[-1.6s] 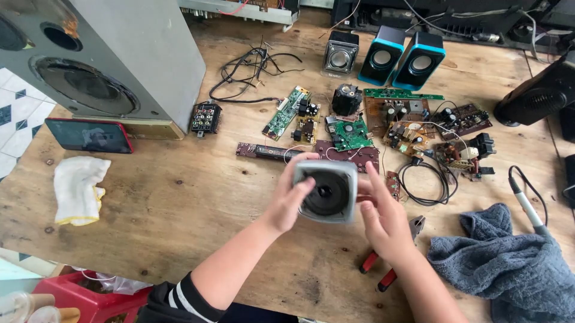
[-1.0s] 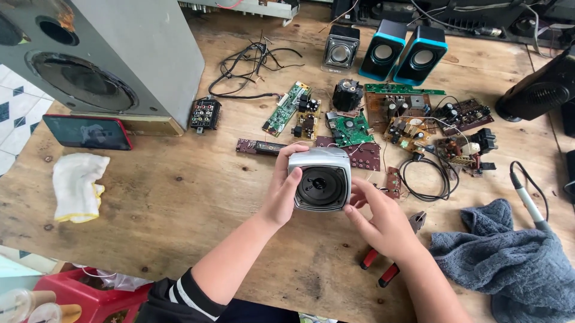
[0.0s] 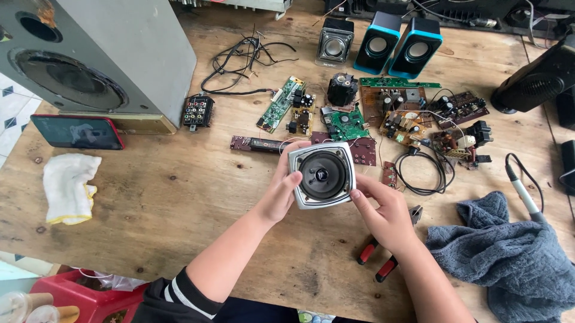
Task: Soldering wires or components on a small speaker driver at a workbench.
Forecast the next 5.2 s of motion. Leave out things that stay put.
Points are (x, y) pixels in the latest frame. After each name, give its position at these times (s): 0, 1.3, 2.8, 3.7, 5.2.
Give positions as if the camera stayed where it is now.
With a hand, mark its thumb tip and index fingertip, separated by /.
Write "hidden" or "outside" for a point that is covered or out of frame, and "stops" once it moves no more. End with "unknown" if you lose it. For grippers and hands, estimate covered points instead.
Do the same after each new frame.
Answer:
small silver speaker: (322, 175) (318, 175) (333, 200) (322, 179) (328, 174)
soldering iron: (525, 196) (525, 196) outside (448, 180) (420, 239)
blue-grey towel: (505, 254) (496, 252) (490, 249) stops
left hand: (301, 174)/(311, 143) (297, 167)/(312, 145) (318, 194)/(325, 167) (303, 165)/(315, 152) (311, 164)/(316, 149)
right hand: (351, 189)/(343, 173) (508, 282)/(533, 259) (551, 224)/(557, 211) (426, 170)/(423, 160) (387, 218)/(393, 207)

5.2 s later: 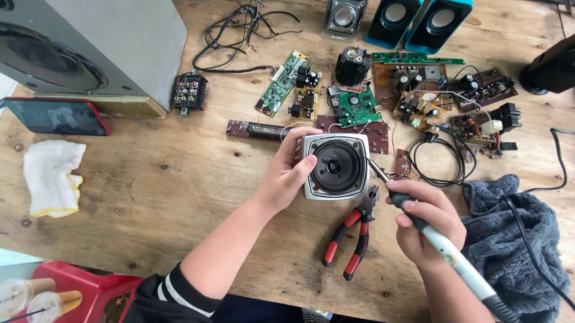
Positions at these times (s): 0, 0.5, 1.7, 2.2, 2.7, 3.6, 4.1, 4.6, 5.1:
soldering iron: (438, 240) (436, 249) (441, 253) (445, 247) (462, 232) (459, 236) (461, 234) (455, 231) (446, 237)
left hand: (315, 156)/(321, 137) (312, 153)/(318, 134) (310, 152)/(315, 133) (311, 154)/(316, 135) (313, 155)/(321, 138) (320, 153)/(330, 144) (322, 152)/(332, 142) stops
right hand: (403, 219)/(410, 207) (398, 229)/(410, 216) (407, 237)/(413, 223) (409, 235)/(412, 224) (423, 224)/(429, 209) (427, 224)/(424, 213) (429, 221)/(429, 209) (422, 222)/(423, 209) (415, 227)/(417, 213)

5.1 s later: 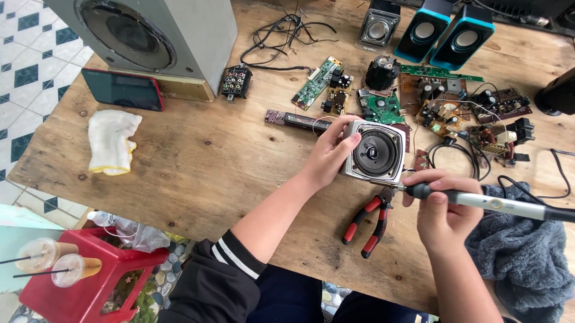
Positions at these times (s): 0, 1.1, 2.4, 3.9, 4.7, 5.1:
soldering iron: (464, 198) (477, 195) (467, 202) stops
right hand: (437, 194)/(438, 187) (451, 186)/(450, 183) (437, 194)/(438, 190) (436, 195)/(441, 190) (440, 191)/(445, 188) (440, 190)/(446, 188)

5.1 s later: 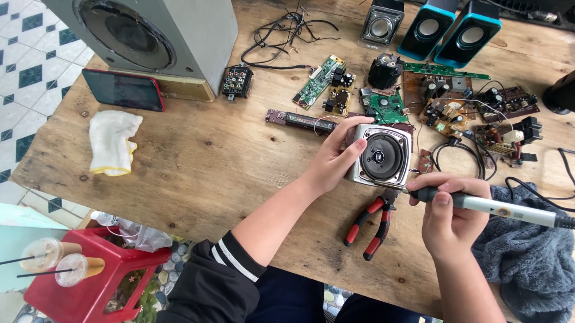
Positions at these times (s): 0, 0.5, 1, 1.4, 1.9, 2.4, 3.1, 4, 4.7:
small silver speaker: (380, 157) (379, 156) (380, 157) (382, 157) (382, 161) (385, 168) (391, 177) stops
soldering iron: (471, 203) (473, 204) (473, 205) (469, 205) (468, 205) (471, 205) (490, 208) (480, 217) (484, 217)
left hand: (363, 141)/(372, 125) (362, 140)/(372, 125) (363, 140)/(373, 126) (365, 141)/(374, 127) (362, 145)/(376, 130) (364, 153)/(379, 137) (373, 164)/(386, 149) stops
right hand: (443, 193)/(449, 190) (444, 194)/(451, 190) (443, 195)/(448, 190) (438, 195)/(443, 192) (436, 193)/(438, 193) (440, 195)/(441, 193) (457, 200)/(465, 193) (448, 208)/(457, 199) (452, 207)/(461, 199)

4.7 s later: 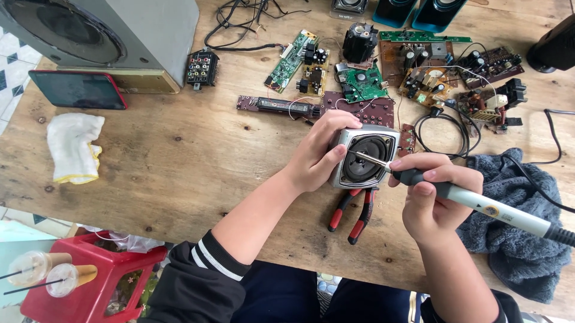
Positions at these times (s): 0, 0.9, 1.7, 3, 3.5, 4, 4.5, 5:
soldering iron: (460, 195) (460, 196) (462, 195) (467, 197) (468, 193) (476, 184) (482, 180) (485, 176)
right hand: (426, 187)/(436, 177) (426, 187)/(436, 177) (427, 188)/(436, 178) (435, 189)/(444, 177) (435, 186)/(444, 175) (446, 179)/(451, 166) (453, 173)/(457, 162) (455, 167)/(461, 159)

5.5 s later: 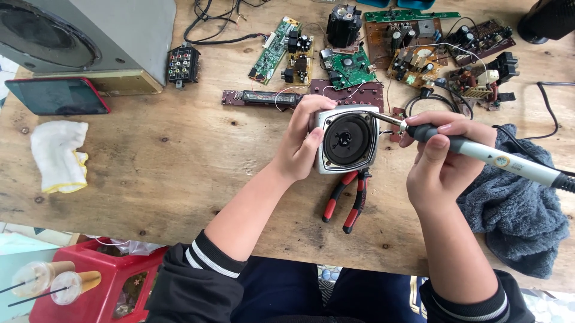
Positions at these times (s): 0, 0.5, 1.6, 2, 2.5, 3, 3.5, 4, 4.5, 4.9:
soldering iron: (473, 150) (466, 163) (444, 180) (455, 162) (458, 138) (448, 152) (442, 162) (446, 163) (457, 144) (458, 135)
left hand: (319, 127)/(332, 109) (311, 132)/(326, 117) (319, 134)/(326, 121) (316, 132)/(325, 119) (313, 128)/(322, 117) (314, 128)/(323, 115) (313, 129)/(322, 115) (315, 130)/(322, 115) (311, 125)/(327, 114) (309, 126)/(328, 114)
right hand: (443, 138)/(450, 132) (434, 153)/(443, 143) (420, 174)/(434, 163) (438, 155)/(434, 151) (440, 127)/(442, 130) (439, 150)/(443, 147) (432, 159)/(438, 154) (432, 160)/(436, 154) (427, 135)/(443, 132) (429, 127)/(438, 127)

